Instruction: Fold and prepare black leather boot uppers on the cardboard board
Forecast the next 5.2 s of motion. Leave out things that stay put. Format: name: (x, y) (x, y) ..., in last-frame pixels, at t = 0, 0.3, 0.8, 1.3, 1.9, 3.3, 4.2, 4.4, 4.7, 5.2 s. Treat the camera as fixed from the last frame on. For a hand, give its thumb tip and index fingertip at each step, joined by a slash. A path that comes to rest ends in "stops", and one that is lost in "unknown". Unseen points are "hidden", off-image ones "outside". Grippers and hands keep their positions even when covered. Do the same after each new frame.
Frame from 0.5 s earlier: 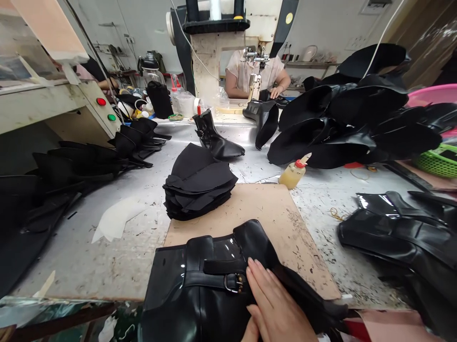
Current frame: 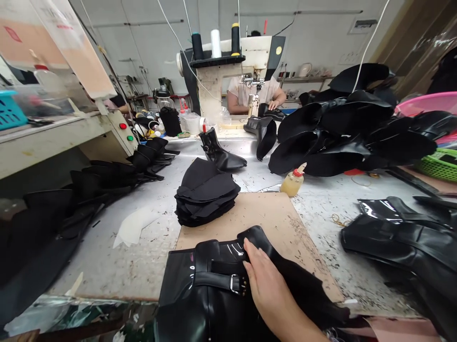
black leather boot upper with buckle strap: (232, 285) (230, 287) (245, 304) (251, 302) (247, 295) (268, 296) stops
right hand: (247, 259)/(242, 239) (238, 256)/(226, 240) (245, 267)/(237, 269) (243, 265)/(244, 282) (249, 281)/(237, 268) (280, 289)/(279, 303) (296, 278)/(291, 290) (282, 283)/(282, 292) (277, 298)/(279, 315) (291, 273)/(291, 293)

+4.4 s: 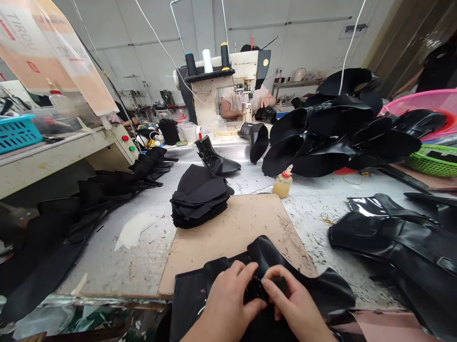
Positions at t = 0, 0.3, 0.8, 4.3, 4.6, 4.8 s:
left hand: (255, 299)/(256, 270) (252, 293)/(260, 276) (260, 288)/(256, 298) unknown
right hand: (263, 276)/(266, 286) (258, 290)/(261, 307) (271, 268)/(275, 287) unknown

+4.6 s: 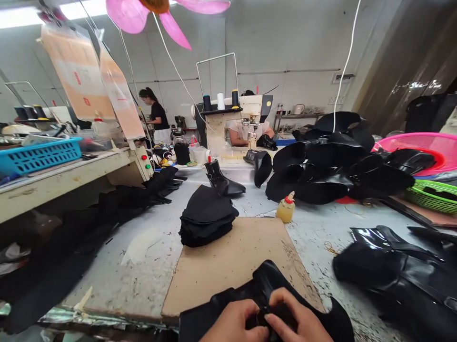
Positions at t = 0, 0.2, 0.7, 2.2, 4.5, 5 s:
left hand: (265, 332)/(266, 334) outside/(265, 338) (259, 341)/(265, 341) (242, 326)/(230, 332) unknown
right hand: (268, 316)/(268, 313) (279, 339)/(262, 325) (272, 338)/(267, 330) (251, 302)/(263, 317) unknown

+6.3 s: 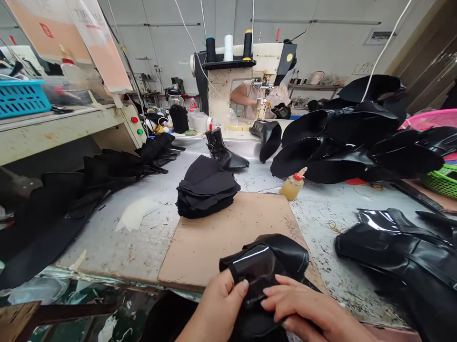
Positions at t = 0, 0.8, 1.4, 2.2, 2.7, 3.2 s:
black leather boot upper with buckle strap: (264, 277) (270, 289) (268, 288) (270, 294) stops
left hand: (255, 283)/(258, 285) (248, 301)/(248, 324) (245, 294)/(245, 318) (250, 305)/(246, 329) (253, 314)/(240, 336) (254, 315)/outside
right hand: (283, 323)/(273, 322) (273, 339)/outside outside (271, 340)/outside (268, 322)/outside (266, 322)/outside

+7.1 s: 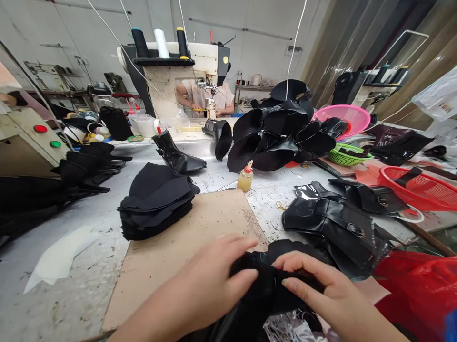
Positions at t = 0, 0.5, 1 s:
black leather boot upper with buckle strap: (261, 290) (267, 289) (267, 297)
left hand: (249, 277)/(257, 258) (264, 265)/(276, 279) (270, 266)/(292, 261)
right hand: (284, 277)/(282, 277) (285, 290)/(283, 293) (276, 281)/(276, 272)

